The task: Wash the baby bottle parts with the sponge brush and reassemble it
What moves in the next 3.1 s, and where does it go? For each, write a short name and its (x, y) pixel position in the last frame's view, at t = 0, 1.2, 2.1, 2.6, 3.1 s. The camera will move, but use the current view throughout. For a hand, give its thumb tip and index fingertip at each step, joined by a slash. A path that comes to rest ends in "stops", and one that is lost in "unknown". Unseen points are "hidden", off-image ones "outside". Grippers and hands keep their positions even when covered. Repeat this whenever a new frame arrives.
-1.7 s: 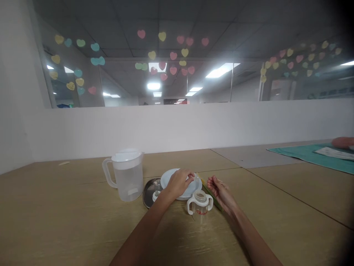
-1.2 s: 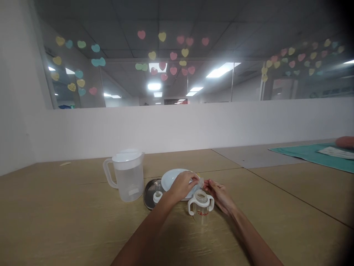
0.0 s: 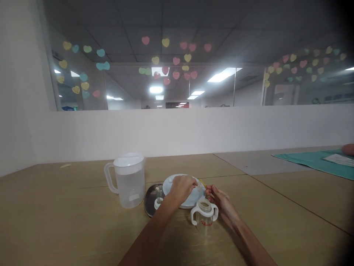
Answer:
clear silicone nipple: hidden (189, 178) (189, 177) (203, 172) (206, 176)
clear straw with white weight ball: hidden (190, 187) (187, 194) (205, 197) (199, 198)
thin wire straw brush: (204, 187) hidden (192, 189) (192, 189) hidden
left hand: (195, 185)/(198, 186) (187, 177)/(189, 177) (188, 180)/(189, 177) (203, 178)/(205, 173) (207, 181)/(209, 178)
right hand: (211, 186)/(207, 187) (229, 186)/(225, 186) (207, 191)/(203, 194) stops

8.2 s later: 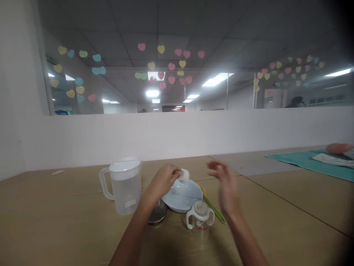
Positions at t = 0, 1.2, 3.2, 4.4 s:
white screw collar ring: (184, 175) (220, 195) (198, 202) hidden
left hand: (179, 172)/(182, 173) (204, 208)/(205, 206) unknown
right hand: (213, 169)/(208, 163) (214, 187)/(214, 186) (198, 198)/(197, 197) (206, 200)/(199, 198)

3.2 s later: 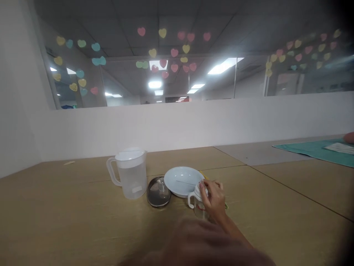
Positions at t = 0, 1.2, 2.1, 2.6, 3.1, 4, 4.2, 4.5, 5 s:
clear dome bottle cap: (162, 189) (162, 189) (162, 189) (162, 189) (162, 189) (160, 175) (159, 174) (198, 180) (200, 186)
right hand: (201, 185)/(200, 184) (208, 186)/(202, 185) (214, 180)/(206, 183) (211, 179)/(205, 189) (210, 180)/(204, 190) (208, 181)/(204, 190) (208, 180)/(205, 191) stops

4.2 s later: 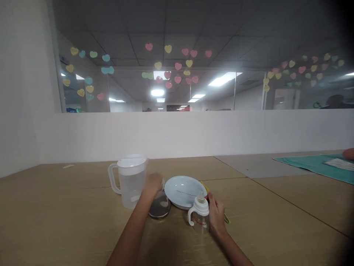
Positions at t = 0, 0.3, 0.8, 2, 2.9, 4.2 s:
clear dome bottle cap: (161, 183) (201, 192) (201, 197) (204, 188) hidden hidden
left hand: (164, 185)/(164, 180) (204, 194)/(203, 183) (205, 204)/(204, 190) (207, 194)/(204, 184) (197, 200)/(200, 204) (208, 215)/(206, 186)

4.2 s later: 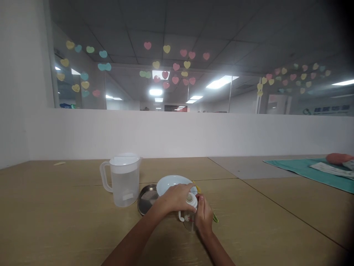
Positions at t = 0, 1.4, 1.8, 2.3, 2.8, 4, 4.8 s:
clear silicone nipple: (190, 197) (159, 159) (164, 159) (179, 173) (186, 173) hidden hidden
white screw collar ring: (191, 201) (159, 164) (163, 162) (182, 172) (201, 180) (187, 191) (187, 191)
translucent lidded pitcher: (125, 180) (125, 180) (125, 180) (125, 180) (125, 180) (128, 178) (124, 172)
left hand: (197, 213)/(197, 185) (166, 165)/(161, 161) (170, 164)/(165, 163) (185, 175)/(180, 174) (193, 170)/(184, 173) (112, 160)/(110, 161) (138, 146)/(135, 141)
right hand: (201, 196)/(194, 197) (177, 158)/(179, 167) (173, 186)/(170, 182) (186, 182)/(184, 168) (203, 187)/(199, 173) (194, 186)/(195, 181) (195, 187)/(194, 186)

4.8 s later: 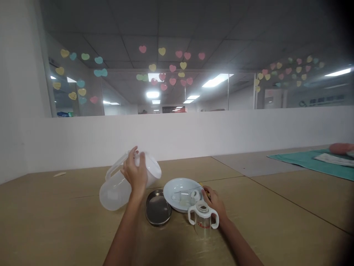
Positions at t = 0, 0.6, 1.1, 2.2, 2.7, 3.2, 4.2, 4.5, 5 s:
clear silicone nipple: hidden hidden hidden hidden hidden hidden (176, 170) (165, 172) hidden
translucent lidded pitcher: (128, 181) (165, 180) (137, 179) (130, 188) stops
left hand: (141, 153)/(137, 148) (176, 161)/(174, 149) (129, 153)/(120, 148) (114, 165)/(92, 157) (190, 195)/(192, 195) (188, 204)/(191, 204) (181, 169)/(182, 171) (166, 172)/(168, 175) (157, 197)/(158, 198)
right hand: (203, 190)/(202, 189) (204, 192)/(201, 192) (212, 195)/(210, 197) (211, 197)/(210, 198) (210, 199)/(209, 198) (211, 198)/(209, 196) (209, 191)/(201, 185) (212, 190)/(205, 183) (212, 190)/(207, 185)

